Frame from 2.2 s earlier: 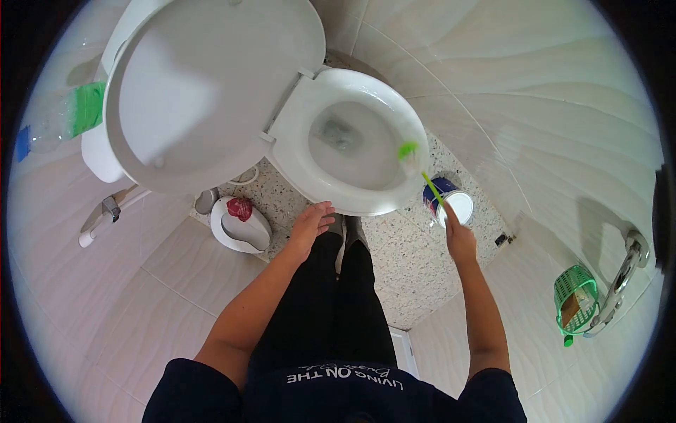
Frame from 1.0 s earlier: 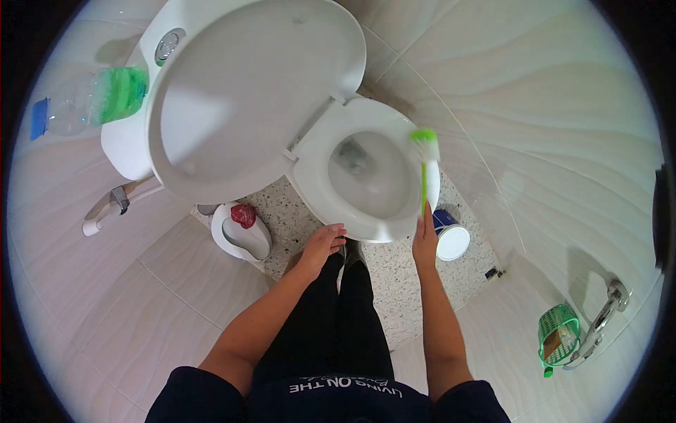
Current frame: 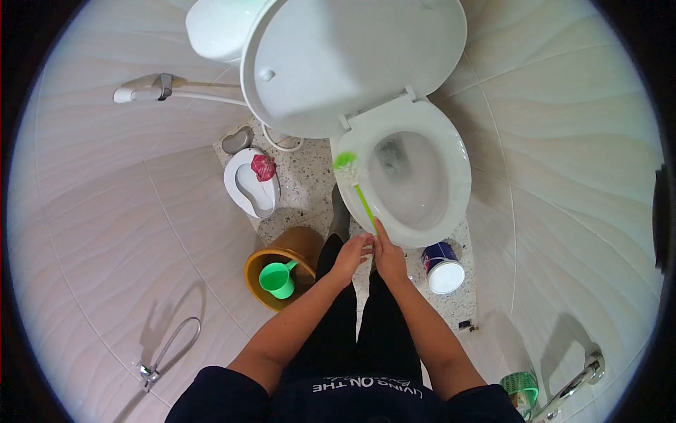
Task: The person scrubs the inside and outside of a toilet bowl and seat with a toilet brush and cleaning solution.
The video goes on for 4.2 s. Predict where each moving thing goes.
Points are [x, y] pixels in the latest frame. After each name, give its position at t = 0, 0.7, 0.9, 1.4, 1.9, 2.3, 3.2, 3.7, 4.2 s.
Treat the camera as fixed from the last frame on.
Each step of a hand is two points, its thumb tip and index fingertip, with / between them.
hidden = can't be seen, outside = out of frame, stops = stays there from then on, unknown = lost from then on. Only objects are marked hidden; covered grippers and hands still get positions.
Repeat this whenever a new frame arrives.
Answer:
green toilet brush: [363, 201] [378, 173] [373, 209] [380, 212] [374, 214] [374, 212] [347, 220] [373, 218] [381, 235]
left hand: [363, 234]/[372, 234] [353, 245]/[364, 242] [357, 243]/[368, 242] [359, 240]/[368, 237] [357, 237]/[367, 233] [353, 241]/[362, 236] [324, 265]/[336, 259] [317, 272]/[330, 266] unknown
right hand: [378, 231]/[381, 211] [384, 217]/[387, 197] [383, 246]/[385, 228] [380, 241]/[384, 225] [372, 241]/[378, 223] [374, 245]/[380, 226] [364, 257]/[365, 239] [375, 253]/[382, 235] [382, 269]/[389, 252]

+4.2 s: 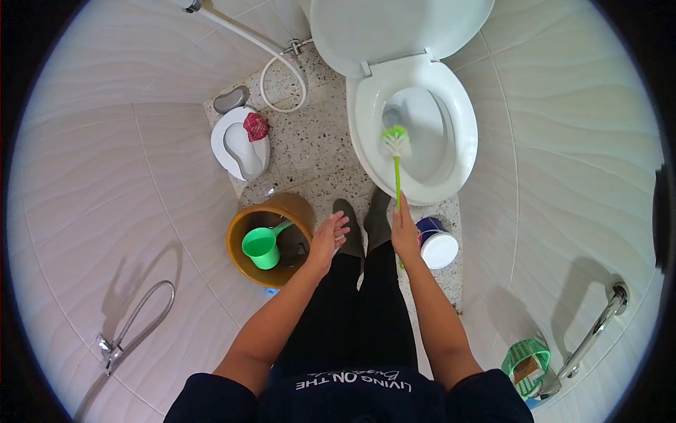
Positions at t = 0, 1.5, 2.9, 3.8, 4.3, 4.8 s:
green toilet brush: [398, 178] [446, 219] [469, 144] [462, 109] [481, 215] [487, 221]
white toilet seat: [416, 132] [416, 132] [416, 132] [416, 132] [416, 132] [445, 135]
right hand: [399, 214]/[405, 197] [447, 248]/[455, 231] [466, 185]/[475, 169] [475, 152]/[477, 135] [475, 249]/[481, 235] [480, 254]/[485, 241]

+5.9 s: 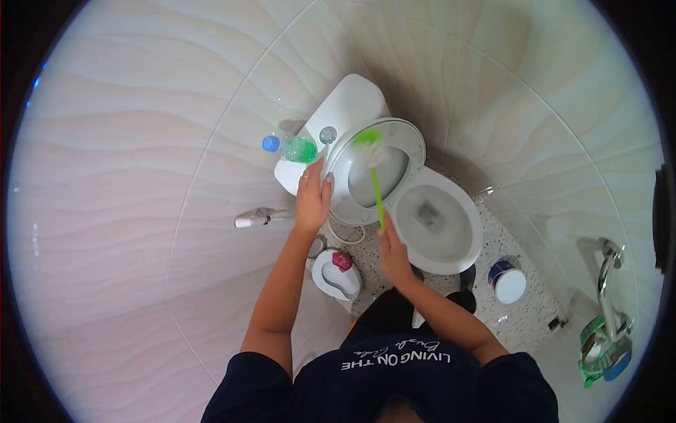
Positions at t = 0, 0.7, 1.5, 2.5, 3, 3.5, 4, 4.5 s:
green toilet brush: [377, 190] [379, 190] [366, 204] [391, 185] [375, 196] [406, 216] [409, 215] [394, 217]
white bidet sprayer: [250, 220] [250, 220] [250, 220] [250, 220] [250, 220] [249, 222] [237, 223] [334, 247]
left hand: [328, 179]/[328, 161] [325, 176]/[326, 161] [327, 178]/[327, 164] [320, 190]/[316, 176] [316, 196]/[315, 184] [255, 217]/[246, 222] [248, 215]/[245, 218] [343, 259]/[336, 249]
right hand: [386, 233]/[392, 213] [373, 232]/[379, 215] [373, 245]/[379, 225] [387, 224]/[394, 205] [378, 240]/[385, 219] [414, 256]/[416, 235] [415, 255]/[419, 235] [401, 255]/[406, 235]

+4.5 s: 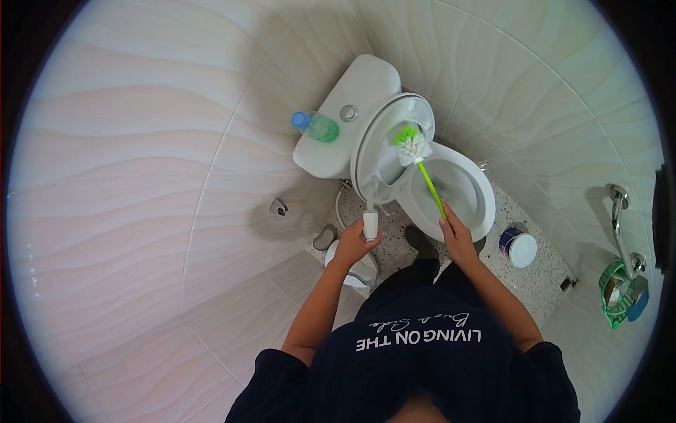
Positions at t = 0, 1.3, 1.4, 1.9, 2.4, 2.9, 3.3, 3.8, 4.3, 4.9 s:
green toilet brush: [430, 184] [401, 177] [408, 163] [432, 149] [436, 158] [434, 169] [399, 222] [409, 226] [416, 214] [428, 225]
white bidet sprayer: [370, 223] [400, 197] [404, 197] [415, 201] [412, 212] [408, 224] [384, 232] [358, 232] [330, 232] [258, 219]
left hand: [381, 234]/[371, 225] [402, 206]/[395, 201] [405, 204]/[398, 200] [415, 211]/[409, 203] [409, 224]/[406, 213] [407, 236]/[405, 224] [387, 241]/[386, 232] [364, 237]/[361, 228] [340, 234]/[337, 228] [269, 216]/[261, 214]
right hand: [442, 220]/[443, 200] [411, 206]/[416, 185] [415, 196]/[420, 177] [430, 167]/[432, 157] [430, 171]/[431, 164] [427, 183]/[432, 175] [397, 229]/[391, 232] [412, 237]/[405, 237] [417, 223]/[410, 224] [434, 238]/[428, 236]

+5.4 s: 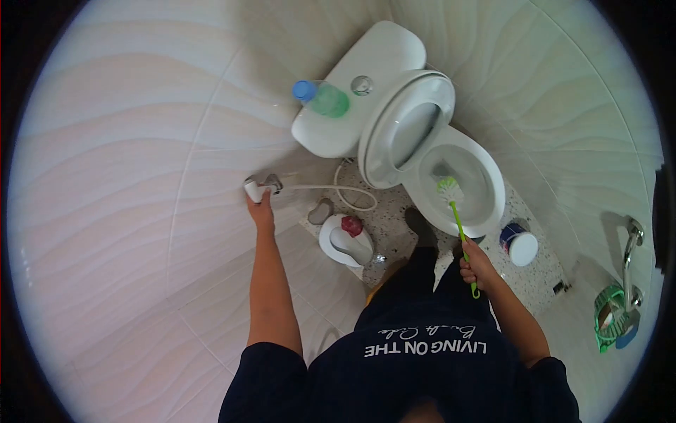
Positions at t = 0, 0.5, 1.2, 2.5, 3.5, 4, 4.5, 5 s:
green toilet brush: [459, 225] [431, 200] [449, 216] [507, 180] [491, 207] [500, 198] [513, 195] [518, 198]
clear bottle of green cleaner: [324, 98] [324, 98] [324, 98] [436, 214] [478, 244] [482, 238] [468, 229] [468, 228]
blue bottle cap: [303, 91] [303, 91] [303, 91] [446, 202] [501, 238] [505, 233] [515, 229] [520, 230]
left hand: [268, 188]/[259, 184] [294, 206]/[270, 208] [425, 258]/[416, 251] [452, 227]/[436, 197] [478, 256]/[488, 235] [480, 252]/[489, 230] [465, 240]/[471, 219] [465, 238]/[471, 218]
right hand: [464, 243]/[460, 236] [452, 221]/[446, 207] [474, 236]/[465, 223] [507, 213]/[508, 217] [503, 247]/[500, 235] [504, 237]/[504, 228] [513, 235]/[514, 225] [517, 235]/[519, 226]

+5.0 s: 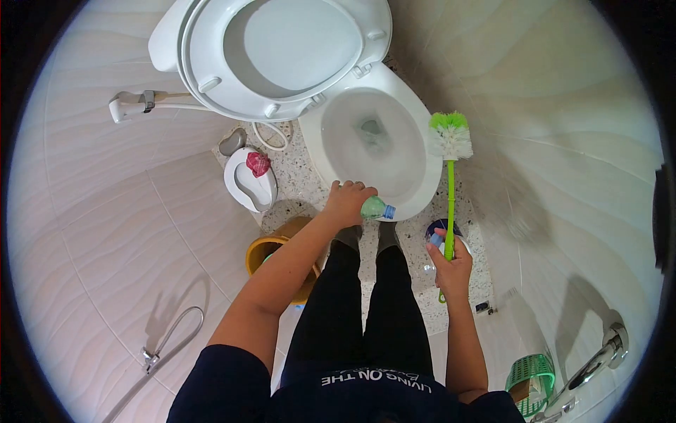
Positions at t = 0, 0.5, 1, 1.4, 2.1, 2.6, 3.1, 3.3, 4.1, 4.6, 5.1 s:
green toilet brush: [451, 190] [458, 198] [460, 202] [459, 200] [408, 195] [401, 191] [370, 191] [362, 184] [376, 153] [356, 177] [374, 181]
clear bottle of green cleaner: [368, 206] [377, 211] [374, 208] [375, 209] [367, 234] [361, 225] [342, 235] [327, 237] [106, 86] [125, 54] [121, 60]
blue bottle cap: [435, 240] [443, 245] [446, 247] [446, 244] [395, 242] [380, 230] [349, 240] [340, 239] [65, 99] [85, 59] [83, 70]
left hand: [357, 218]/[374, 194] [366, 218]/[383, 197] [363, 218]/[381, 196] [373, 222]/[388, 198] [357, 249]/[378, 225] [347, 240]/[365, 212] [330, 249]/[341, 218] [321, 250]/[327, 219] [102, 84]/[89, 93] [132, 47]/[106, 58] [189, 174]/[180, 162]
right hand: [430, 246]/[438, 233] [436, 251]/[443, 240] [438, 253]/[445, 242] [437, 250]/[444, 239] [392, 249]/[400, 237] [384, 229]/[385, 231] [364, 222]/[362, 236] [366, 218]/[370, 224] [384, 172]/[387, 170] [372, 196]/[372, 188] [385, 196]/[386, 187]

